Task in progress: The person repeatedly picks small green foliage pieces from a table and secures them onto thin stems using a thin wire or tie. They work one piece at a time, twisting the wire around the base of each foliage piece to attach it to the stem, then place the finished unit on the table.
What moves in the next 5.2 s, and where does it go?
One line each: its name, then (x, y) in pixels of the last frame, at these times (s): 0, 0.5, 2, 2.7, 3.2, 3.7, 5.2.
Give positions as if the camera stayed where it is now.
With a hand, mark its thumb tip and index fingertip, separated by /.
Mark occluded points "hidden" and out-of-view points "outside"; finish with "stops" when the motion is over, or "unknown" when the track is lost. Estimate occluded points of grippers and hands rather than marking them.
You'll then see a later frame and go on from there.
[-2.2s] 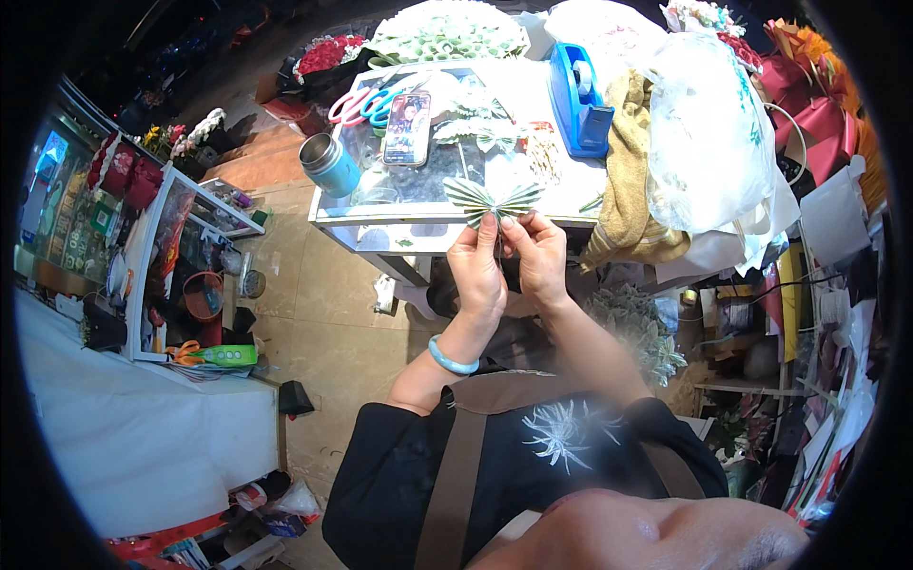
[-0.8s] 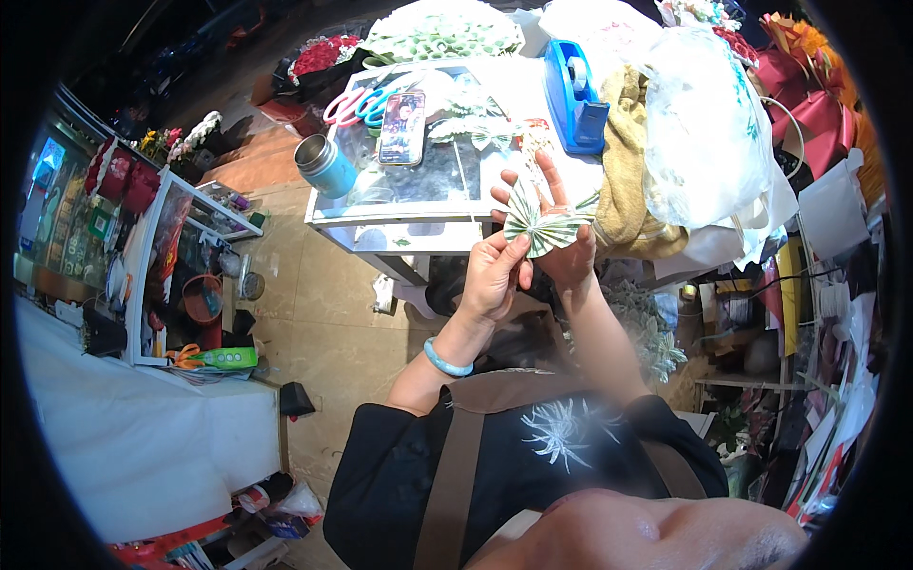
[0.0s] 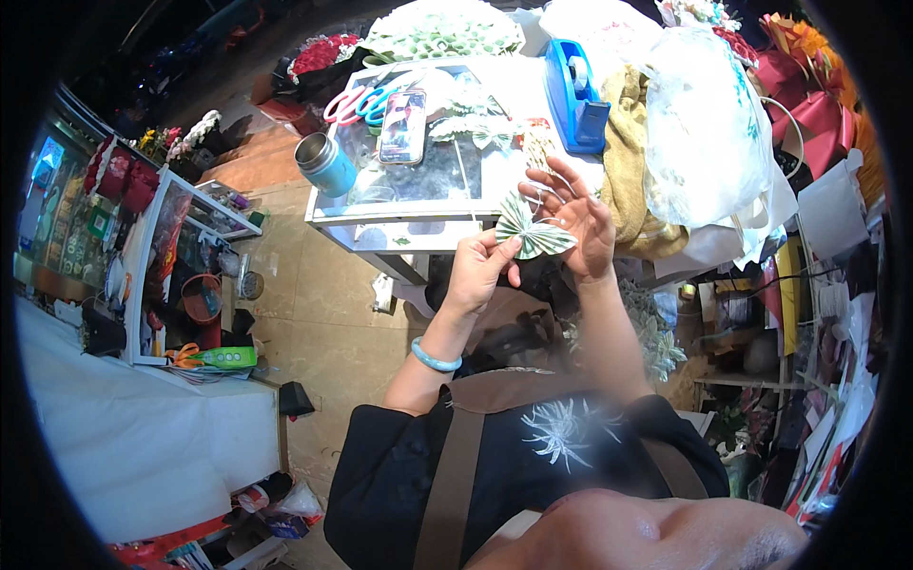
green pleated paper butterfly: (526, 231) (531, 245) (500, 219) (474, 200) (469, 203) (476, 184) (459, 179)
left hand: (520, 240)/(526, 246) (522, 256)/(530, 259) (495, 233)/(503, 232) (488, 226)/(496, 223) (480, 227)/(487, 228) (492, 234)/(497, 227) (482, 230)/(488, 224)
right hand: (596, 195)/(554, 159) (528, 204)/(522, 201) (541, 211)/(536, 211) (491, 245)/(485, 251) (486, 256)/(485, 257) (492, 247)/(491, 247) (766, 259)/(763, 250)

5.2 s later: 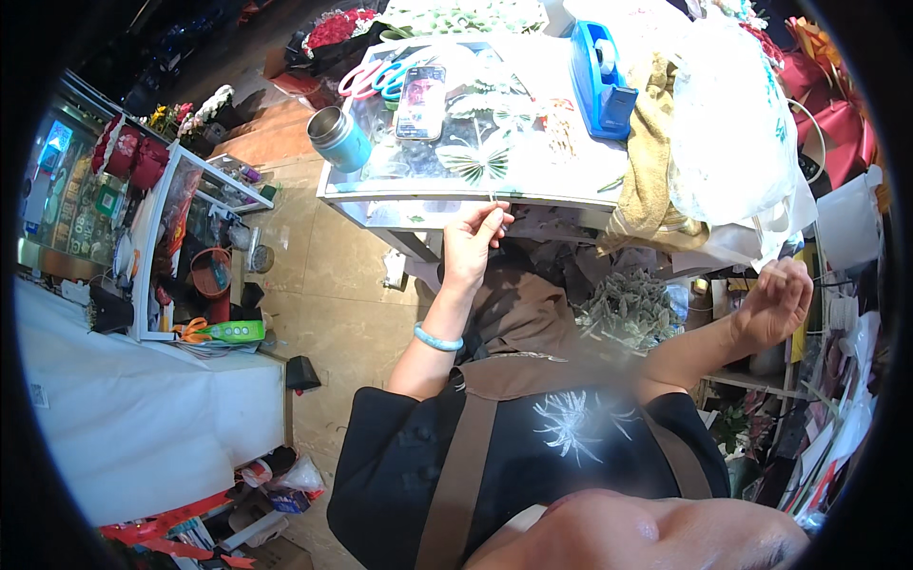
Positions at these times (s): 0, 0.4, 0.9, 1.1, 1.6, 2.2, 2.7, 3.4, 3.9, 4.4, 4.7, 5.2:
green pleated paper butterfly: (478, 158) (475, 162) (457, 156) (497, 157) (477, 157) (513, 154) (523, 162) (553, 157) (550, 153) (550, 153) (553, 151) (560, 160)
thin wooden skewer: hidden (592, 386) (652, 359) (551, 277) (517, 264) (514, 264) (522, 263) (525, 261) (529, 243) hidden hidden hidden
left hand: (500, 212)/(506, 206) (499, 212)/(505, 206) (483, 207)/(487, 199) (500, 211)/(505, 204) (504, 210)/(505, 198) (512, 215)/(510, 205) (522, 220)/(522, 212) (530, 210)/(534, 198) (534, 206)/(538, 195) (539, 212)/(540, 204) stops
right hand: (787, 268)/(785, 259) (680, 434)/(671, 436) (674, 363)/(681, 371) (566, 248)/(570, 244) (515, 217)/(519, 202) (515, 227)/(513, 217) (524, 206)/(523, 202) (541, 195)/(538, 184) (543, 187)/(538, 183) (550, 179)/(547, 171) (546, 176)/(544, 175) (552, 178)/(551, 168)

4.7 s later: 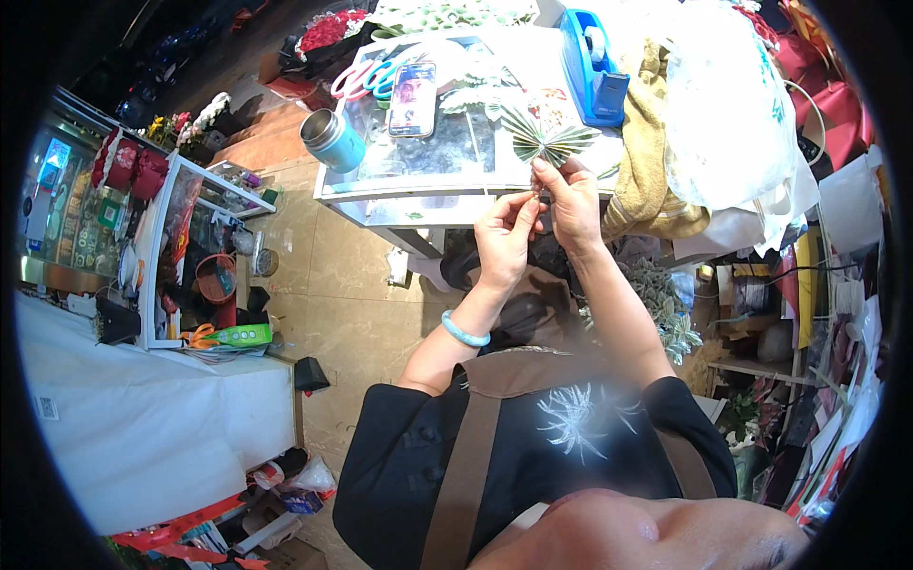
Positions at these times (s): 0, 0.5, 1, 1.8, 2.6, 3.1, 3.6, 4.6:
green pleated paper butterfly: (545, 141) (553, 150) (515, 141) (493, 144) (474, 142) (501, 138) (520, 143) (548, 163)
thin wooden skewer: hidden hidden hidden (488, 267) (480, 272) (494, 273) (500, 271) (509, 255)
left hand: (534, 203)/(537, 194) (531, 206)/(535, 199) (500, 201)/(506, 193) (486, 205)/(489, 193) (471, 204)/(472, 191) (489, 203)/(492, 190) (505, 209)/(506, 192) (515, 211)/(524, 201)
right hand: (539, 166)/(538, 165) (545, 169)/(544, 158) (553, 152)/(549, 141) (629, 61)/(633, 47) (607, 127)/(604, 128) (509, 205)/(506, 208) (512, 202)/(519, 206) (529, 214)/(520, 203)

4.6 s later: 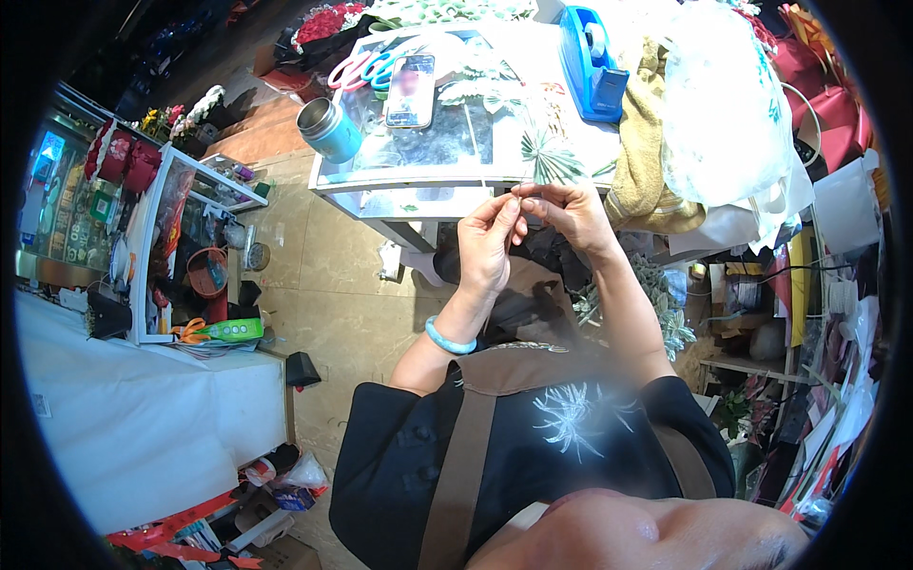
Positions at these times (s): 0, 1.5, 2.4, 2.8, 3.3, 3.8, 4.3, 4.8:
green pleated paper butterfly: (546, 155) (586, 173) (569, 202) (555, 162) (535, 130) (555, 141) (566, 143) (541, 129)
thin wooden skewer: (506, 247) hidden hidden hidden (518, 252) (512, 267) stops
left hand: (512, 203)/(522, 193) (528, 212)/(532, 213) (539, 220)/(541, 223) (537, 223)/(543, 234) (532, 206)/(541, 210) (525, 209)/(536, 223) (530, 206)/(536, 206) (527, 207)/(542, 214)
right hand: (527, 205)/(518, 195) (545, 213)/(538, 206) (552, 219)/(548, 213) (556, 229)/(546, 220) (543, 198)/(536, 194) (546, 205)/(538, 198) (543, 193)/(538, 190) (544, 194)/(537, 196)

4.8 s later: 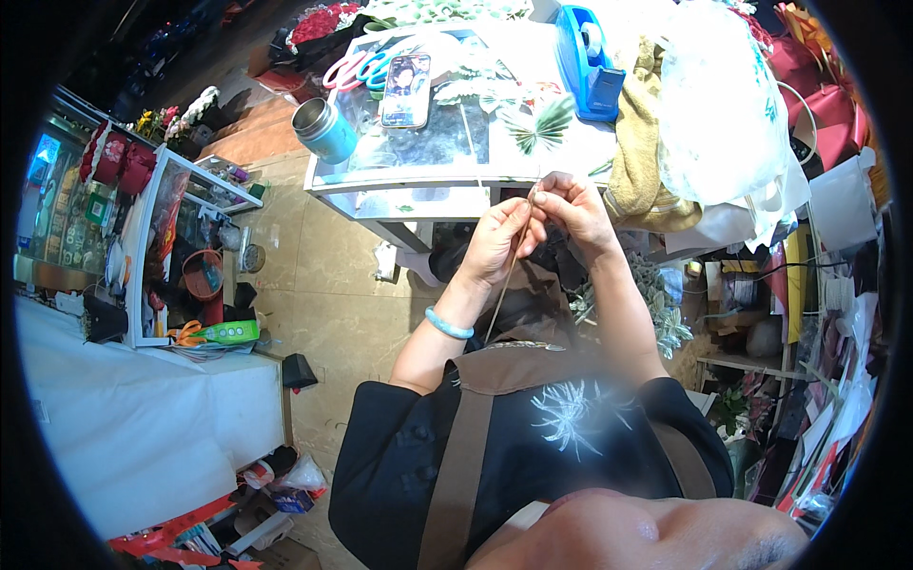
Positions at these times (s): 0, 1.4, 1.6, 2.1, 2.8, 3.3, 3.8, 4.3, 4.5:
green pleated paper butterfly: (538, 128) (517, 129) (518, 130) (502, 134) (501, 132) (525, 138) (558, 151) (555, 151) (550, 145)
left hand: (524, 206)/(538, 213) (508, 208)/(507, 200) (501, 206)/(507, 196) (492, 204)/(506, 207) (509, 212)/(505, 206) (517, 214)/(523, 213) (513, 208)/(522, 219) (516, 210)/(527, 229) (514, 212)/(525, 236)
right hand: (541, 194)/(534, 196) (521, 196)/(522, 200) (521, 197)/(520, 200) (512, 198)/(510, 201) (514, 202)/(512, 201) (522, 202)/(510, 199) (525, 206)/(520, 205) stops

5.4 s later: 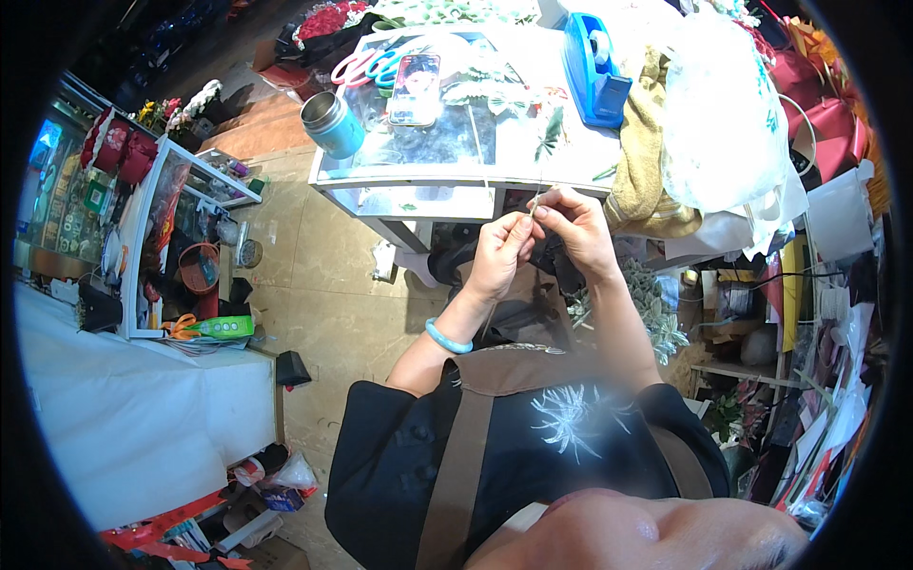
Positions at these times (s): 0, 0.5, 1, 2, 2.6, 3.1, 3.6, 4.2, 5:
green pleated paper butterfly: (549, 135) (559, 141) (568, 134) (579, 143) (574, 132) (584, 138) (588, 147) (576, 133) (581, 161)
left hand: (527, 218)/(539, 237) (528, 219)/(533, 225) (540, 218)/(541, 221) (537, 223)/(544, 228) (540, 223)/(545, 229) (544, 223)/(551, 230) (533, 229)/(547, 244) (533, 216)/(544, 212) (533, 208)/(540, 202)
right hand: (538, 213)/(536, 210) (531, 211)/(532, 204) (543, 208)/(543, 207) (550, 212)/(544, 206) (550, 211)/(549, 209) (553, 213)/(556, 215) (551, 220)/(543, 218) (553, 194)/(548, 192) (545, 194)/(536, 193)

